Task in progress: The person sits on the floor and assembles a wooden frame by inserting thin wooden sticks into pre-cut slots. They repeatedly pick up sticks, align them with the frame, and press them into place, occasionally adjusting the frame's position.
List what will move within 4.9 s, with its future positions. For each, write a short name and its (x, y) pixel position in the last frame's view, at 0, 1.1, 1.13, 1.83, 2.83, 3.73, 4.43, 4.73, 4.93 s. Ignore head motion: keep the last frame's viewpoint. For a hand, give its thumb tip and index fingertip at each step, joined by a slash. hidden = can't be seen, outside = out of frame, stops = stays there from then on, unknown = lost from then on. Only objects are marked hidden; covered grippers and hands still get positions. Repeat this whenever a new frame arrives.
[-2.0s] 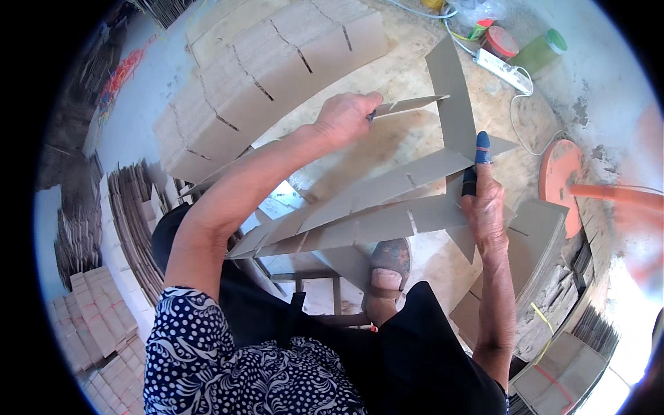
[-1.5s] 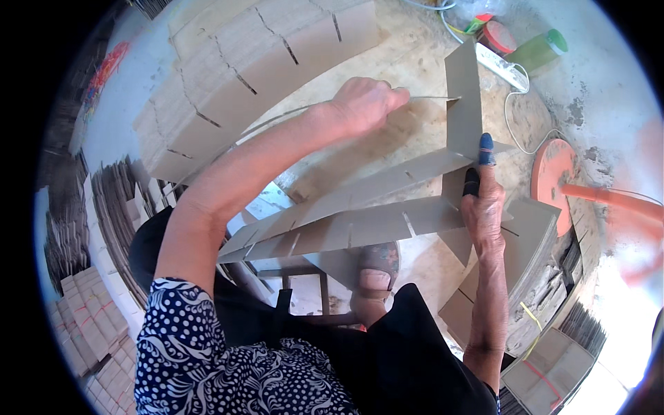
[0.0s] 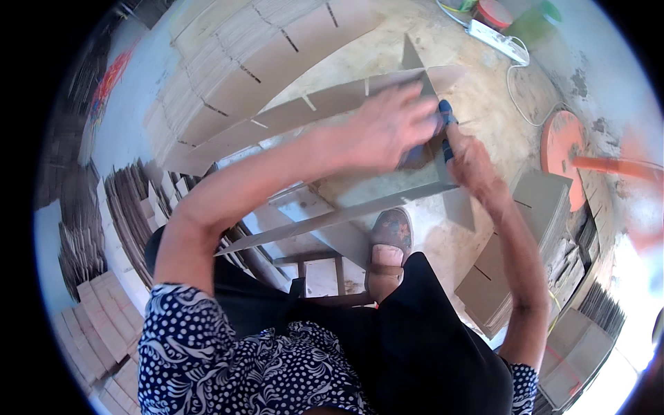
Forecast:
cardboard divider grid: (363, 166) (409, 132) (406, 134) (355, 152) (405, 131) (406, 121) (395, 129) (393, 136) (388, 140)
long slotted cardboard strip: (311, 112) (386, 82) (385, 82) (316, 107) (384, 79) (383, 74) (370, 79) (370, 92) (365, 91)
short slotted cardboard strip: hidden hidden hidden (399, 151) (361, 144) (361, 134) (347, 144) (343, 155) (342, 160)
left hand: (392, 144)/(417, 127) (323, 227)/(331, 212) (322, 226)/(333, 211) (352, 207)/(353, 202) (354, 192)/(353, 169) (292, 111)/(294, 103) (330, 215)/(332, 199) (332, 217)/(336, 212) (326, 228)/(337, 212)
right hand: (457, 150)/(446, 113) (515, 287)/(540, 283) (517, 288)/(541, 283) (450, 188)/(462, 141) (416, 183)/(395, 192) (401, 215)/(394, 185) (385, 201)/(378, 183) (386, 202)/(371, 178) (384, 200)/(374, 184)

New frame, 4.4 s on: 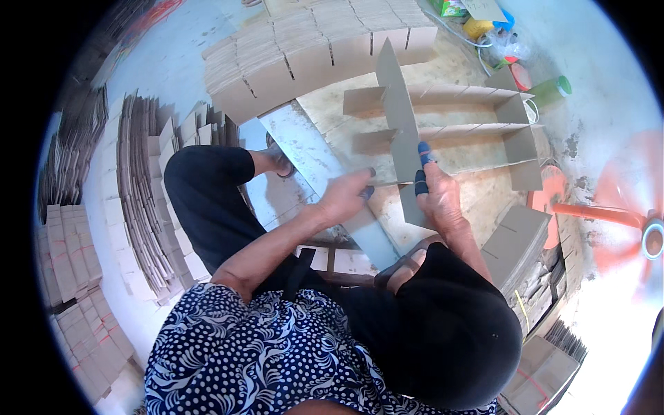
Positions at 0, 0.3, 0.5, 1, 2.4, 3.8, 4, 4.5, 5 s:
cardboard divider grid: (441, 135) (438, 140) (433, 142) (444, 145) (386, 152) (387, 156) (384, 154) (383, 150) (391, 161)
long slotted cardboard strip: (436, 95) (433, 104) (429, 102) (434, 104) (402, 106) (380, 113) (374, 112) (372, 107) (380, 121)
short slotted cardboard strip: (403, 135) (397, 142) (393, 147) (389, 146) (334, 147) (316, 163) stops
short slotted cardboard strip: hidden hidden hidden hidden (396, 143) (362, 150) (362, 149) (365, 146) (366, 155)
short slotted cardboard strip: hidden hidden hidden hidden hidden (454, 153) (444, 149) (418, 143) (420, 158)
left hand: (367, 189)/(373, 176) (367, 192)/(372, 189) (359, 200)/(372, 189) (405, 195)/(409, 189) (376, 204)/(377, 197) (395, 204)/(396, 198) (395, 204)/(398, 198) (398, 201)/(400, 194) (394, 210)/(396, 202)
right hand: (418, 187)/(418, 171) (419, 187)/(413, 166) (416, 186)/(413, 172) (499, 301)/(513, 296) (432, 183)/(423, 152) (488, 185)/(490, 156) (481, 173)/(478, 144) (442, 178)/(432, 147) (444, 187)/(438, 157)

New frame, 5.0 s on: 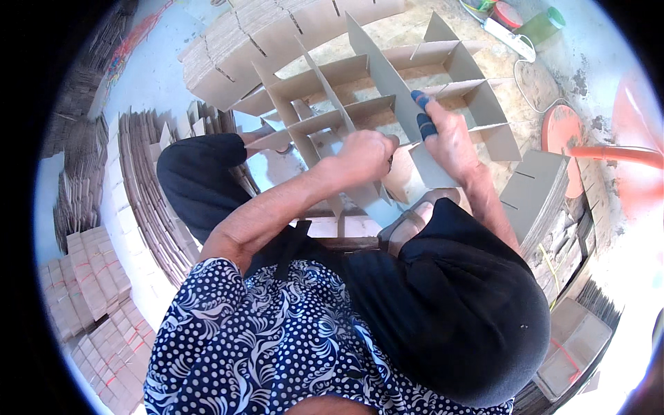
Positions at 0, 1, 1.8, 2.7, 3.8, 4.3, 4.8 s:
cardboard divider grid: (368, 109) (375, 113) (379, 108) (362, 110) (403, 166) (213, 38) (174, 217)
short slotted cardboard strip: (340, 107) (343, 111) (330, 109) (327, 114) hidden hidden hidden
short slotted cardboard strip: (396, 99) (404, 111) (388, 115) (382, 98) hidden hidden hidden
short slotted cardboard strip: hidden (529, 203) (554, 169) (453, 88) hidden hidden hidden
left hand: (384, 161)/(385, 153) (373, 156)/(378, 150) (369, 154)/(371, 144) (417, 153)/(419, 150) (348, 160)/(364, 151) (171, 75)/(172, 55) (148, 219)/(142, 212)
right hand: (431, 126)/(417, 94) (521, 211)/(528, 202) (550, 226)/(565, 212) (493, 124)/(484, 94) (465, 226)/(484, 210) (485, 245)/(506, 239) (459, 211)/(471, 204)

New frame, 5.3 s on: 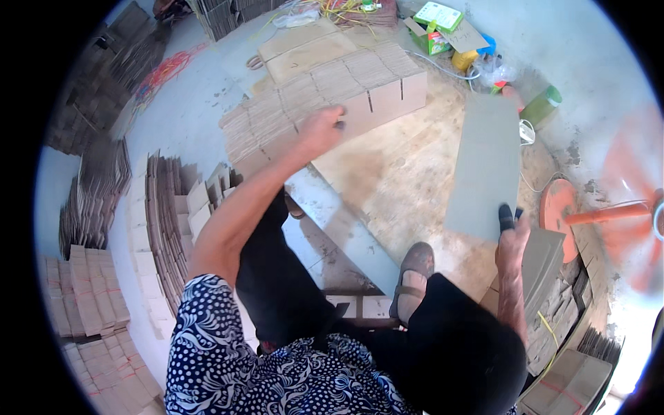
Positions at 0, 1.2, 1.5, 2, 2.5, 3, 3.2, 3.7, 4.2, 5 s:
short slotted cardboard strip: (486, 166) (448, 93) (456, 107) (461, 130) (457, 144) (461, 142) (464, 137) (466, 144) (450, 145) (450, 168)
long slotted cardboard strip: (337, 119) (351, 123) (357, 143) (385, 168) (386, 185) (393, 187) (400, 186) (398, 198) (395, 193) (378, 218)
long slotted cardboard strip: hidden hidden hidden (354, 118) (358, 109) (364, 138) (379, 151) (384, 158) (382, 164) (384, 185)
left hand: (339, 125)/(342, 114) (379, 103)/(383, 100) (410, 129)/(408, 127) (453, 167)/(454, 163) (364, 82)/(361, 75) (387, 124)/(388, 119) (399, 146)/(403, 143) (440, 153)/(442, 151) (428, 154)/(428, 153) (420, 134)/(418, 114)
right hand: (507, 207)/(503, 207) (461, 134)/(476, 93) (468, 155)/(482, 110) (477, 187)/(477, 165) (472, 165)/(470, 139) (474, 172)/(477, 137) (476, 168)/(478, 132) (481, 189)/(477, 150) (464, 171)/(462, 153) (458, 188)/(461, 161)

